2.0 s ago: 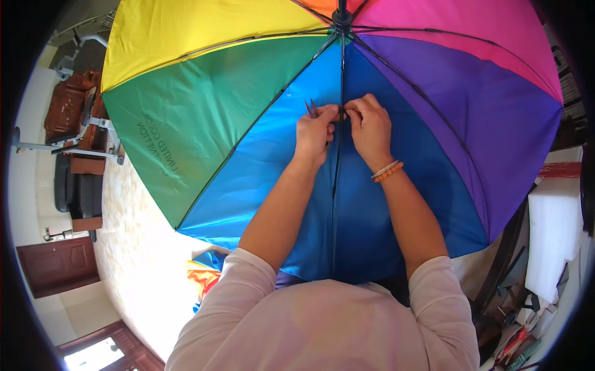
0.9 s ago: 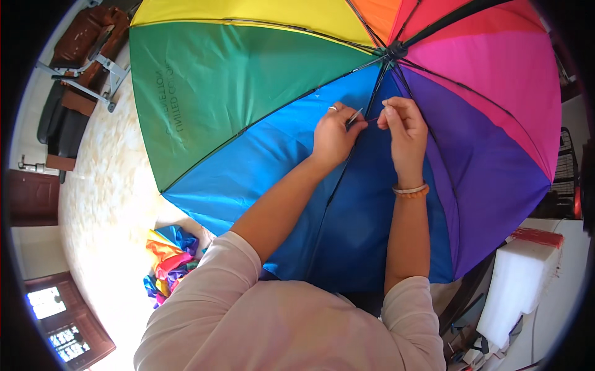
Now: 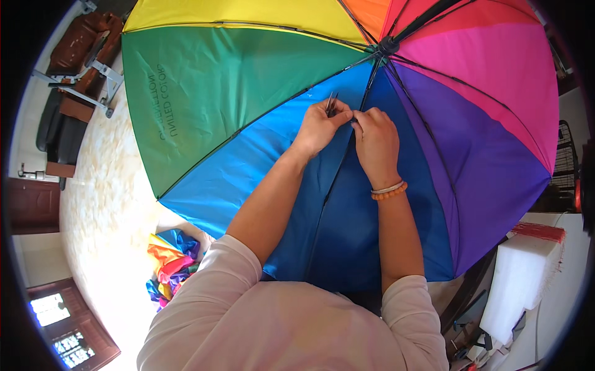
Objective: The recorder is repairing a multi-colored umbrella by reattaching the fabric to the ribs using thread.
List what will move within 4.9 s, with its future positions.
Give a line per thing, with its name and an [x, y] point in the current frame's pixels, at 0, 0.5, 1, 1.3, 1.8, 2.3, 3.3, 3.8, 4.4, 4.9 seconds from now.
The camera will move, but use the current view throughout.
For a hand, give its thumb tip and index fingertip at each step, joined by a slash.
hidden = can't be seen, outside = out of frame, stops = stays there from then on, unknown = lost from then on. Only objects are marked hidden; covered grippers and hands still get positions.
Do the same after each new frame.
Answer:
rainbow umbrella: [358, 102] [356, 103] [356, 107] [358, 108] [362, 106] [371, 87] stops
small thread snips: [331, 105] [334, 107] [343, 114] [345, 118] [349, 119] [350, 122] [288, 222] [255, 270] [241, 242] [236, 231]
needle with short red thread: [354, 117] [352, 115] [363, 111] [369, 111] [365, 107] [329, 81] [360, 220] [326, 285] [480, 312] [501, 312]
left hand: [349, 116]/[349, 116] [346, 114]/[345, 118] [345, 122]/[343, 123] [349, 127]/[347, 124] [354, 124]/[355, 118] [341, 132]/[346, 119] [342, 233]/[346, 222] [316, 286]/[314, 290] [137, 162]/[110, 161] [244, 218]/[244, 209]
right hand: [361, 124]/[360, 119] [354, 121]/[354, 118] [368, 108]/[368, 108] [371, 109]/[369, 108] [377, 96]/[376, 94] [337, 76]/[335, 78] [366, 215]/[342, 185] [327, 296]/[325, 283] [453, 317]/[436, 316] [511, 309]/[514, 305]

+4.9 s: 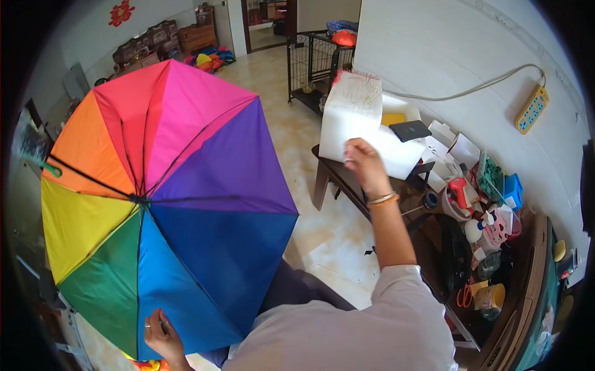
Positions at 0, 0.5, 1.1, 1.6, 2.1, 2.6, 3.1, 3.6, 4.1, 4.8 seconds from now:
small thread snips: [164, 326] [158, 304] [162, 297] [163, 295] [164, 300] [165, 304] [163, 288] [235, 292] [161, 370] outside
needle with short red thread: [348, 160] [359, 94] [345, 89] hidden hidden hidden hidden hidden hidden hidden
needle with long red thread: hidden hidden hidden hidden [338, 85] [336, 80] [259, 73] [192, 198] [183, 262] [155, 309]
left hand: [159, 317]/[154, 313] [155, 296]/[154, 292] [159, 289]/[158, 286] [160, 287]/[160, 284] unknown
right hand: [348, 149]/[345, 145] [364, 97]/[362, 97] [347, 97]/[350, 99] [350, 89]/[350, 88] [345, 85]/[343, 84] [341, 79]/[342, 78] [297, 24]/[292, 27] outside [301, 27]/[301, 28] [361, 44]/[356, 28]

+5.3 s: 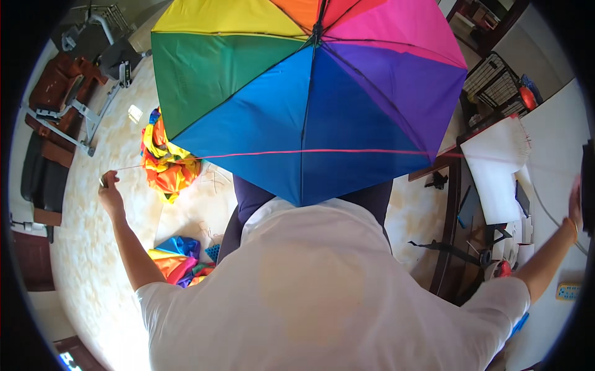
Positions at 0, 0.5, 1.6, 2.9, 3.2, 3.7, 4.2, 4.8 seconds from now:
rainbow umbrella: [311, 74] [311, 74] [311, 74] [311, 74] [297, 122] stops
small thread snips: [102, 182] hidden [288, 128] [301, 124] [293, 132] [284, 136] [285, 134] [286, 131]
needle with long red thread: [321, 151] hidden [318, 136] [330, 128] [314, 133] [308, 137] stops
left hand: [109, 174]/[116, 174] [280, 123]/[265, 121] [310, 135]/[300, 133] [300, 133]/[289, 129] [301, 139]/[293, 135] [304, 142]/[298, 139] [299, 140]/[299, 138] [302, 133]/[304, 136]

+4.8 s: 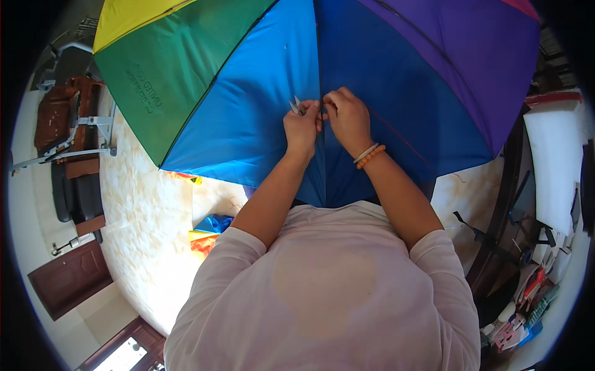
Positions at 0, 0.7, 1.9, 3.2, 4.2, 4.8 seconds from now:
rainbow umbrella: [319, 82] [317, 77] [319, 62] [319, 51] [317, 74] [314, 76]
small thread snips: [297, 107] [288, 107] [300, 103] [304, 95] [299, 105] [295, 104]
needle with long red thread: [324, 109] [324, 131] [336, 103] hidden [325, 108] [320, 113]
right hand: [328, 106]/[329, 105] [322, 126]/[320, 138] [348, 96]/[350, 95] unknown

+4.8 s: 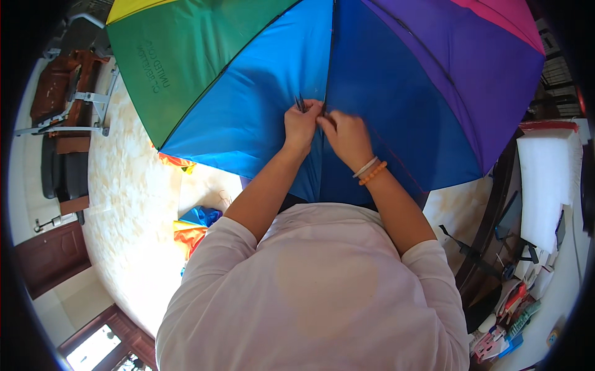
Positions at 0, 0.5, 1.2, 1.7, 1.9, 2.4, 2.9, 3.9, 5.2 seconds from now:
rainbow umbrella: [327, 79] [327, 79] [329, 69] [321, 74] [330, 67] [334, 48] [330, 45] [334, 67] [335, 61]
small thread snips: [301, 104] [295, 106] [305, 105] [318, 104] [315, 98] [312, 100] [311, 101] [374, 226] [318, 92]
needle with long red thread: [324, 115] [326, 132] [333, 108] [423, 107] [406, 90] [403, 106] [431, 103] [427, 173] [412, 187]
left hand: [320, 103]/[323, 105] [312, 105]/[315, 107] [324, 107]/[327, 109] [332, 113]/[323, 109] [337, 112]/[327, 107] [330, 111]/[321, 107] [328, 113]/[319, 110] [377, 218]/[388, 216] [336, 108]/[329, 106]
right hand: [328, 121]/[328, 123] [324, 127]/[323, 136] [341, 106]/[343, 107] unknown

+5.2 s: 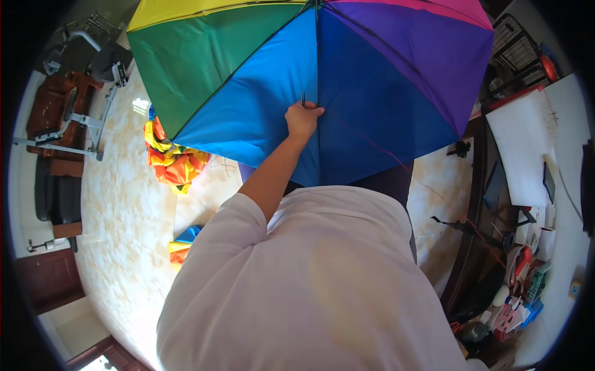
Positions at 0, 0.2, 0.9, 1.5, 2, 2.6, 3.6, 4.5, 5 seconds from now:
rainbow umbrella: [316, 70] [315, 69] [315, 82] [314, 84] [313, 86] [313, 87] [315, 74] [289, 75] [315, 74]
small thread snips: [303, 100] [305, 104] [297, 113] [297, 112] [298, 112] [297, 112] [301, 112] [280, 99] [296, 90]
needle with long red thread: [393, 158] [391, 160] [319, 113] [320, 115] [320, 116] [319, 115] [374, 104] [358, 148] [313, 103]
left hand: [320, 112]/[313, 112] [319, 113]/[315, 111] [315, 118]/[314, 115] [315, 118]/[315, 115] [316, 116]/[315, 114] [313, 114]/[315, 115] [315, 116]/[312, 116] [293, 109]/[291, 111] [310, 93]/[309, 95]

